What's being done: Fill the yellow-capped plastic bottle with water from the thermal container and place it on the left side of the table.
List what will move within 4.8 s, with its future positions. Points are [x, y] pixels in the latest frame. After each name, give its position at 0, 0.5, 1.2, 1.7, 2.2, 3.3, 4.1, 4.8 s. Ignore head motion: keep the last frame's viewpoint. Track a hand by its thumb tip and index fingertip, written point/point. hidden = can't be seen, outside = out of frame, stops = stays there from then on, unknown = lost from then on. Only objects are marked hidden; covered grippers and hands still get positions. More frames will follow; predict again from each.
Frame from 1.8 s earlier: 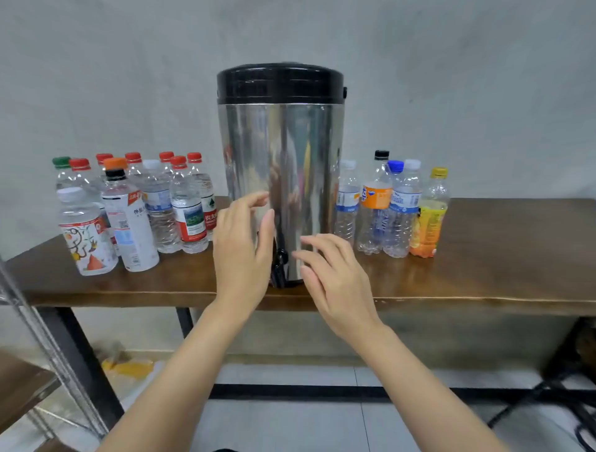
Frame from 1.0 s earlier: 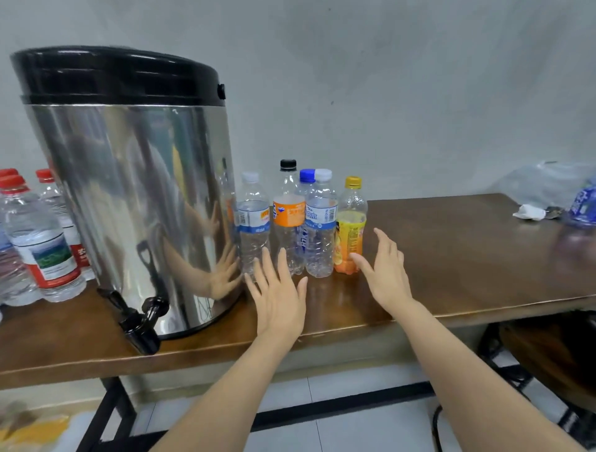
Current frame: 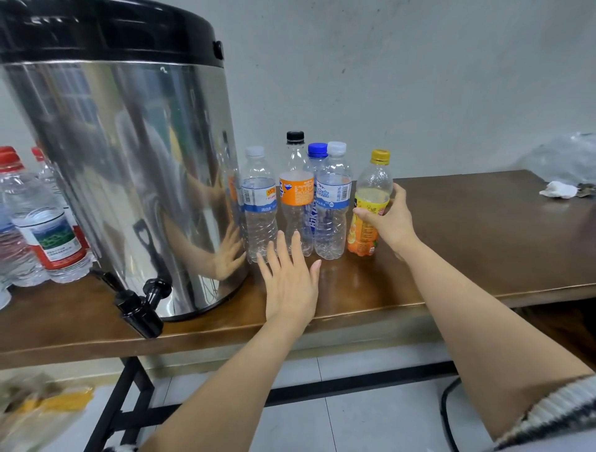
yellow-orange labeled juice bottle: [371, 205] [377, 208] [226, 327] [193, 350] [196, 347] [209, 359] [182, 390] [180, 389]
yellow bottle cap: [380, 156] [393, 145] [202, 244] [134, 284] [112, 300] outside stops
black dispenser tap lever: [109, 281] [109, 281] [109, 281] [109, 281] [109, 281] [109, 281] [114, 284] [103, 309]
left hand: [314, 259]/[291, 232] [316, 262]/[299, 236] [200, 228]/[224, 209] [181, 274]/[182, 253] [156, 299]/[166, 264] [85, 288]/[69, 267] [105, 283]/[123, 258] [92, 321]/[86, 309]
right hand: [353, 210]/[386, 186] [353, 212]/[389, 184] [179, 334]/[223, 252] [141, 365]/[187, 286] [147, 371]/[188, 290] [169, 367]/[208, 309] [144, 404]/[177, 343] [142, 401]/[173, 345]

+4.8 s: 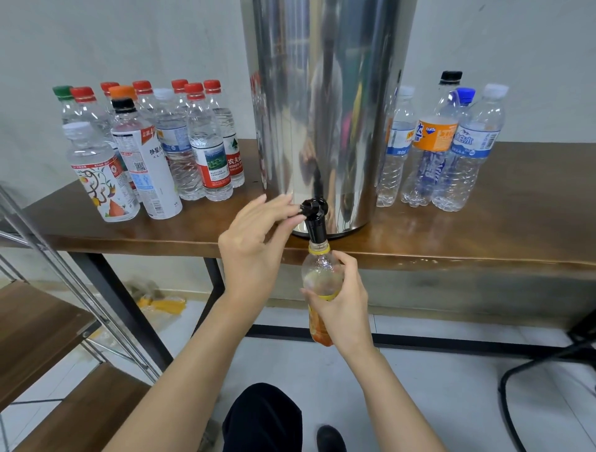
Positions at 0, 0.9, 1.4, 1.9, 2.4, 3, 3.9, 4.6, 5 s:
black dispenser tap lever: [305, 209] [292, 211] stops
left hand: [294, 218]/[292, 207] [288, 216]/[287, 218] stops
right hand: [301, 292]/[328, 254] [293, 280]/[327, 245] [294, 283]/[326, 247] stops

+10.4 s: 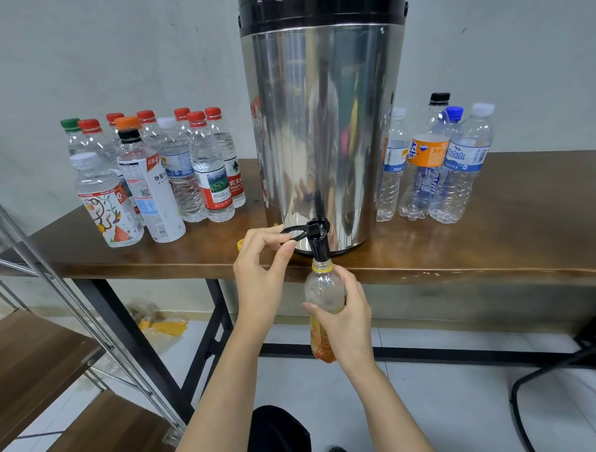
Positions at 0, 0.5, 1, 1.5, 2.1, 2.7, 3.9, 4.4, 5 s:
yellow-orange labeled juice bottle: [324, 308] [324, 307] [326, 307] [326, 308] [363, 308] [341, 314] [243, 300] [236, 279] [236, 266]
yellow bottle cap: [240, 245] [243, 244] [245, 244] [246, 243] [273, 225] [335, 249] [224, 235] [216, 219] [222, 206]
black dispenser tap lever: [295, 232] [297, 234] [309, 209] stops
left hand: [290, 241]/[292, 239] [296, 243]/[295, 240] [310, 200]/[308, 184] [252, 242]/[251, 225] [282, 227]/[271, 210] [343, 255]/[345, 231] [211, 218]/[239, 218] [220, 214]/[218, 192] [196, 195]/[204, 179]
right hand: [301, 305]/[327, 265] [301, 304]/[328, 264] [302, 306]/[327, 265] [303, 308]/[326, 268] [338, 309]/[363, 264] [313, 323]/[336, 257] [212, 310]/[230, 246] [202, 289]/[224, 227] [204, 269]/[230, 210]

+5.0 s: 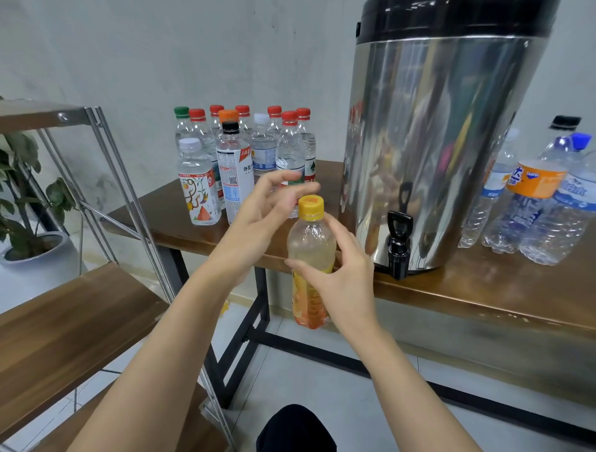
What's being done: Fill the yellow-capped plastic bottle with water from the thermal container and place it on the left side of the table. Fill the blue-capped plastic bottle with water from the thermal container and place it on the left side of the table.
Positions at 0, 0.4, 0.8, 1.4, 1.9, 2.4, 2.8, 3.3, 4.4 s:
yellow-orange labeled juice bottle: [311, 265] [297, 205] [270, 184] stops
yellow bottle cap: [311, 206] [298, 150] [266, 136] stops
clear water bottle with blue label: [570, 203] [570, 203] [570, 203] [570, 203] [570, 203] [570, 203] [570, 203] [595, 207] [433, 341]
pale bluish-white bottle cap: outside outside outside outside outside outside outside outside [480, 283]
left hand: [295, 193]/[302, 178] [282, 229]/[262, 208] [298, 224]/[248, 193] [285, 219]/[244, 195] [443, 238]/[440, 205] [511, 272]/[506, 231] [524, 263]/[509, 233] [531, 263]/[510, 232] [473, 355]/[431, 316]
right hand: [285, 263]/[317, 211] [276, 191]/[304, 157] [301, 216]/[317, 190] [295, 236]/[294, 219] [473, 270]/[476, 239] [560, 250]/outside [569, 206]/outside [576, 200]/outside [447, 282]/[465, 283]

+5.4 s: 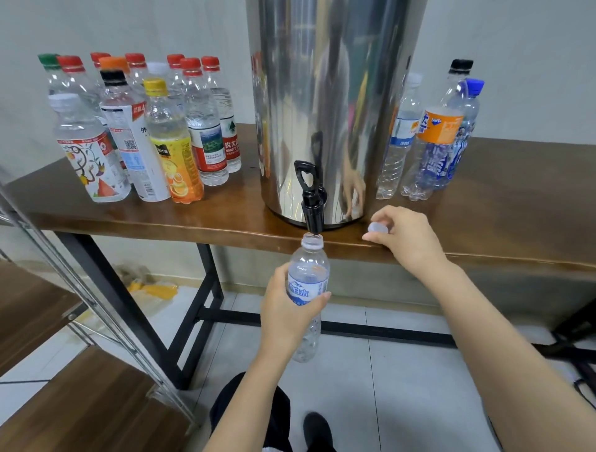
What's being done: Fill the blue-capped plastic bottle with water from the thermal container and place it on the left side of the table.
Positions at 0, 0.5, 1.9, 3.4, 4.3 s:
black dispenser tap lever: [306, 174] [306, 174] [316, 208] [335, 200] [332, 199]
clear water bottle with blue label: [306, 294] [306, 286] [308, 286] [307, 282] [307, 281]
left hand: [329, 294]/[303, 266] [327, 287]/[291, 240] [331, 285]/[298, 240] [328, 283]/[295, 237] [331, 280]/[296, 236]
right hand: [363, 234]/[372, 223] [369, 201]/[377, 192] [320, 199]/[323, 206] [334, 200]/[331, 199] [334, 200]/[331, 201]

